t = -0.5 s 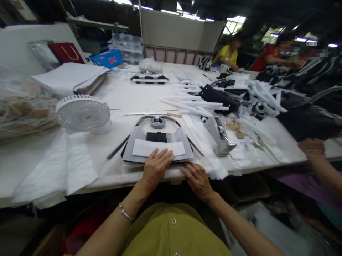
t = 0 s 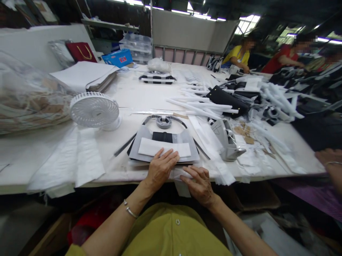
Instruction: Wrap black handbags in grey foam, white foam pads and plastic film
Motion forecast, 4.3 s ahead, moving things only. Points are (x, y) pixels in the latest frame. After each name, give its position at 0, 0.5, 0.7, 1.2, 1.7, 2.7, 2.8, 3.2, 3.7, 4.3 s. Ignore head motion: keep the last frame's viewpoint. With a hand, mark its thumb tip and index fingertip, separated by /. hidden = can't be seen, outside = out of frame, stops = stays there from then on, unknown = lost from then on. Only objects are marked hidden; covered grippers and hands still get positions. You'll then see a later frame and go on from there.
translucent plastic film strip: (182, 182) (187, 181) (186, 171) (180, 155) (178, 150) (180, 150) (177, 151) (175, 146) (176, 145) (182, 149)
left hand: (173, 162)/(181, 158) (174, 162)/(180, 158) (174, 162)/(180, 157) (178, 162)/(174, 150) (173, 161)/(181, 160) (177, 161)/(180, 154) (176, 160)/(180, 153) (173, 160)/(183, 154) unknown
right hand: (188, 178)/(181, 178) (189, 171)/(183, 174) (187, 161)/(179, 162) (181, 151)/(181, 152) (177, 149)/(179, 148) (178, 151)/(180, 149) (178, 151)/(179, 149) (175, 151)/(179, 148) (176, 149)/(180, 144) (187, 151)/(185, 144)

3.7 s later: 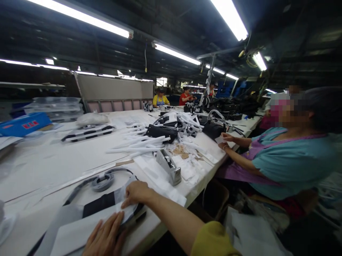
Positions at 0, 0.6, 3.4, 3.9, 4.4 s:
right hand: (121, 213)/(126, 202) (132, 206)/(127, 200) (168, 191)/(168, 194) (168, 194)/(167, 196) (184, 165)/(183, 166)

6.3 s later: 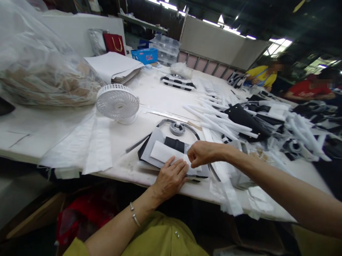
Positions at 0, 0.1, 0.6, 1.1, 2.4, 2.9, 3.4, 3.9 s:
left hand: (187, 177)/(190, 167) (187, 176)/(190, 167) (187, 176)/(189, 166) (187, 177)/(190, 167) (155, 164)/(161, 156) (144, 164)/(154, 150) (148, 172)/(154, 158) (149, 158)/(148, 147)
right hand: (194, 165)/(194, 165) (192, 163)/(190, 162) (186, 161)/(182, 151) (188, 153)/(186, 137) (174, 168)/(175, 155) (157, 167)/(156, 153) (161, 173)/(157, 159) (162, 173)/(158, 157)

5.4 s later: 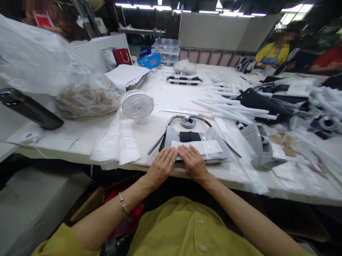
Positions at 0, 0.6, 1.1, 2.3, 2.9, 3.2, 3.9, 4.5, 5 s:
black handbag with grey foam and white pad: (193, 146) (194, 145) (196, 140) (193, 139) (191, 138) (191, 138) (188, 134) (190, 131) (190, 141)
translucent plastic film strip: hidden hidden hidden (241, 153) (241, 153) (240, 155) (196, 173) (182, 168) (182, 172)
left hand: (171, 160)/(178, 151) (172, 153)/(180, 147) (175, 151)/(181, 144) (167, 151)/(173, 143) (167, 149)/(170, 141) (167, 149)/(170, 140) (166, 148)/(166, 139) (166, 150)/(167, 140) (173, 156)/(179, 148)
right hand: (184, 157)/(177, 149) (179, 159)/(179, 145) (183, 150)/(179, 143) (243, 161)/(241, 164) (242, 160)/(239, 161) (245, 157)/(244, 160) (196, 166)/(195, 165) (178, 148)/(177, 143) (203, 161)/(195, 157)

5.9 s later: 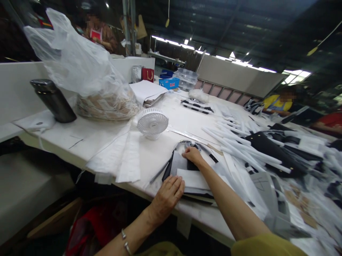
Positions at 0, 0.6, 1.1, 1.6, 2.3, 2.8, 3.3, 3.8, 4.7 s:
translucent plastic film strip: (181, 158) (181, 159) (185, 221) (185, 221) (189, 222) (189, 218) (190, 214) (188, 195) (186, 184)
left hand: (179, 193)/(186, 184) (179, 192)/(186, 184) (178, 192)/(185, 184) (179, 191)/(187, 183) (180, 194)/(188, 185) (182, 199)/(189, 186) (185, 194)/(186, 194) (186, 203)/(188, 193) (181, 183)/(183, 189)
right hand: (183, 155)/(185, 154) (181, 150)/(182, 145) (186, 183)/(183, 185) (189, 197)/(184, 196) (195, 211)/(189, 212) (196, 211)/(186, 209) (199, 213)/(186, 205) (196, 198)/(189, 196) (189, 177)/(190, 182)

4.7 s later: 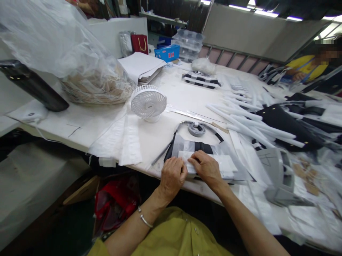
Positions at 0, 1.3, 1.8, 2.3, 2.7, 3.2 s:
translucent plastic film strip: (188, 164) (185, 153) stops
left hand: (183, 164)/(184, 169) (189, 178)/(196, 169) (190, 177)/(197, 169) (191, 176)/(199, 168) (189, 178)/(196, 168) (191, 178)/(195, 169)
right hand: (190, 158)/(192, 162) (309, 179)/(305, 177) (299, 183)/(296, 188) (311, 208)/(312, 215) (281, 198)/(277, 198) (193, 165)/(194, 167)

